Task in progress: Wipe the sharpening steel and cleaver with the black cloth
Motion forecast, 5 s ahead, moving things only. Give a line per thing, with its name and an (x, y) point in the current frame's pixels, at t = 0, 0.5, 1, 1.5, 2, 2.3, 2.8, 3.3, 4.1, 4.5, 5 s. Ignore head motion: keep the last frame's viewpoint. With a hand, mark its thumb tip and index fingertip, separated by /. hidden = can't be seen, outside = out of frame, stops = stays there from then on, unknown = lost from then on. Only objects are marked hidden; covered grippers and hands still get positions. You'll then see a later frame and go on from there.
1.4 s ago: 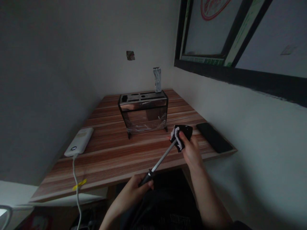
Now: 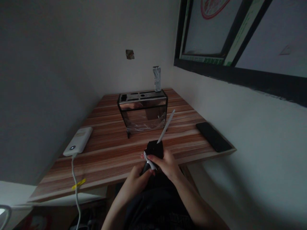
sharpening steel with black handle: (156, 147) (157, 151) (159, 158) (161, 161) (156, 161) (142, 149) (127, 138) (104, 120) (96, 69) (108, 52) (117, 43)
black cloth with white edge: (154, 152) (158, 151) (171, 142) (186, 131) (191, 130) (174, 136) (158, 145) (165, 148) stops
left hand: (153, 168)/(153, 172) (154, 171)/(152, 179) (155, 177)/(152, 185) (155, 181)/(150, 190) (148, 182)/(145, 190) (141, 170)/(138, 177) (123, 158)/(123, 165) (101, 139)/(99, 143) (69, 51)/(63, 55) (91, 28)/(78, 24) outside
right hand: (146, 156)/(145, 154) (153, 151)/(150, 150) (168, 139)/(163, 140) (185, 128)/(181, 127) (195, 126)/(190, 124) (174, 135)/(171, 132) (163, 149)/(161, 140) (175, 139)/(172, 139) (161, 111)/(163, 99) (161, 114)/(162, 98) (162, 114)/(162, 98)

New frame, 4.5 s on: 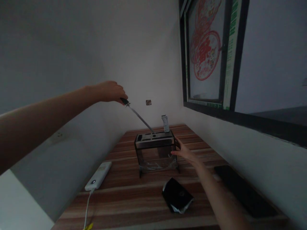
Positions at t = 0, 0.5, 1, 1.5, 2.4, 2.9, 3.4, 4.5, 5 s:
sharpening steel with black handle: (133, 111) (139, 107) (138, 108) (139, 108) (146, 111) (151, 123) (152, 133) (154, 135) (154, 135)
left hand: (127, 102)/(121, 100) (137, 91)/(125, 92) (132, 102)/(127, 96) (133, 102)/(131, 96) (140, 106)/(141, 102) (147, 116)/(147, 115) (151, 125)/(149, 126) (155, 129)/(152, 131) (155, 129)/(153, 131)

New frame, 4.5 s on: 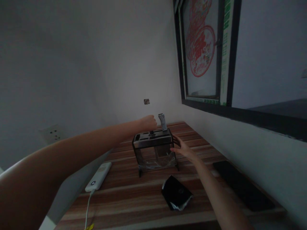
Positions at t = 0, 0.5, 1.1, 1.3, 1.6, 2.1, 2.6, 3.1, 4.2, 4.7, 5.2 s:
steel cleaver with pale handle: (164, 133) (164, 133) (164, 133) (164, 133) (164, 133) (164, 133) (165, 134) (166, 134) (173, 101) (205, 128) (203, 176)
left hand: (153, 127)/(150, 130) (153, 128)/(151, 130) (147, 120)/(147, 119) (127, 129)/(130, 130) (129, 149)/(135, 147) (138, 157)/(138, 147) (141, 158)/(141, 147) (141, 157)/(141, 147) (143, 157)/(141, 148) (126, 150)/(124, 145) (160, 187)/(163, 186)
right hand: (170, 150)/(171, 135) (171, 149)/(171, 135) (178, 138)/(176, 135) (186, 134)/(182, 136) (182, 125)/(177, 125) (165, 129)/(159, 131) (162, 129)/(165, 132) (164, 128)/(168, 131) (178, 81)/(191, 91) (226, 145)/(231, 144) (200, 199)/(206, 217)

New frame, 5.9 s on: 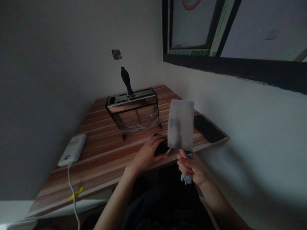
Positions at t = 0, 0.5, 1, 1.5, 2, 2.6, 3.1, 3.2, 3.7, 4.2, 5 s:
black cloth with white edge: (162, 146) (158, 147) (143, 152) (151, 156) (152, 167) (153, 167) (153, 168) (153, 168) (155, 167) (147, 146) (113, 126)
steel cleaver with pale handle: (182, 133) (181, 133) (177, 140) (147, 143) (144, 149) (146, 151) (147, 152) (147, 153) (147, 149) (134, 134) (140, 143)
left hand: (165, 156)/(166, 140) (152, 155)/(161, 145) (143, 156)/(145, 151) (153, 171)/(163, 155) (155, 181)/(163, 165) (154, 182)/(162, 167) (158, 180)/(164, 165) (158, 179)/(163, 165) (155, 180)/(166, 166) (151, 157)/(158, 142) (123, 131)/(118, 117)
right hand: (180, 159)/(187, 160) (180, 161)/(187, 161) (181, 167)/(186, 167) (154, 183)/(161, 177) (153, 171)/(149, 168) (160, 186)/(158, 176) (157, 178)/(164, 180) (157, 177)/(162, 183) (157, 177)/(162, 178) (153, 154)/(153, 151) (150, 161)/(154, 156)

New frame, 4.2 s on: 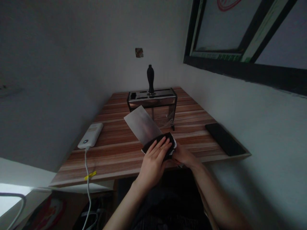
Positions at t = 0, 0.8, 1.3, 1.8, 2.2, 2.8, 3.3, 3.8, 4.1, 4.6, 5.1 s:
black cloth with white edge: (160, 145) (130, 120) (146, 130) (163, 148) (154, 136) (136, 115) (146, 126) (161, 146) (161, 149) (149, 129) (138, 115)
steel cleaver with pale handle: (147, 131) (153, 141) (155, 138) (149, 133) (147, 130) (155, 138) (156, 138) (150, 131) (151, 131) (153, 135) (155, 139)
left hand: (163, 157)/(172, 144) (139, 127)/(137, 112) (155, 139)/(157, 125) (171, 160)/(176, 146) (162, 145)/(165, 132) (144, 122)/(143, 109) (154, 134)/(156, 120) (167, 157)/(173, 143) (168, 160)/(175, 146) (156, 139)/(161, 126) (146, 122)/(148, 110)
right hand: (164, 154)/(164, 151) (161, 160)/(165, 156) (162, 159)/(166, 155) (166, 160)/(162, 150) (163, 159)/(164, 153) (162, 160)/(167, 155) (163, 158)/(167, 154) (166, 158)/(163, 152) (165, 159)/(163, 153) (162, 158)/(167, 154) (162, 157)/(167, 155)

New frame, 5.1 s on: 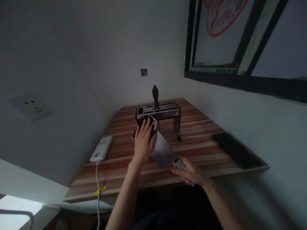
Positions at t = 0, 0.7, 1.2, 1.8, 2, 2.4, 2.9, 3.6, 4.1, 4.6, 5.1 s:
black cloth with white edge: (146, 128) (162, 150) (169, 158) (146, 128) (145, 127) (150, 134) (167, 157) (161, 146) (147, 127) (155, 139) (172, 159)
steel cleaver with pale handle: (163, 151) (155, 141) (159, 145) (163, 150) (162, 150) (163, 150) (157, 142) (156, 141) (162, 149) (164, 150) (158, 143)
left hand: (153, 134)/(155, 123) (170, 162)/(175, 148) (174, 171)/(182, 157) (153, 137)/(156, 126) (152, 134)/(154, 124) (158, 143)/(161, 131) (175, 169)/(182, 156) (168, 157)/(173, 144) (155, 134)/(157, 123) (163, 147)/(167, 136) (180, 172)/(186, 158)

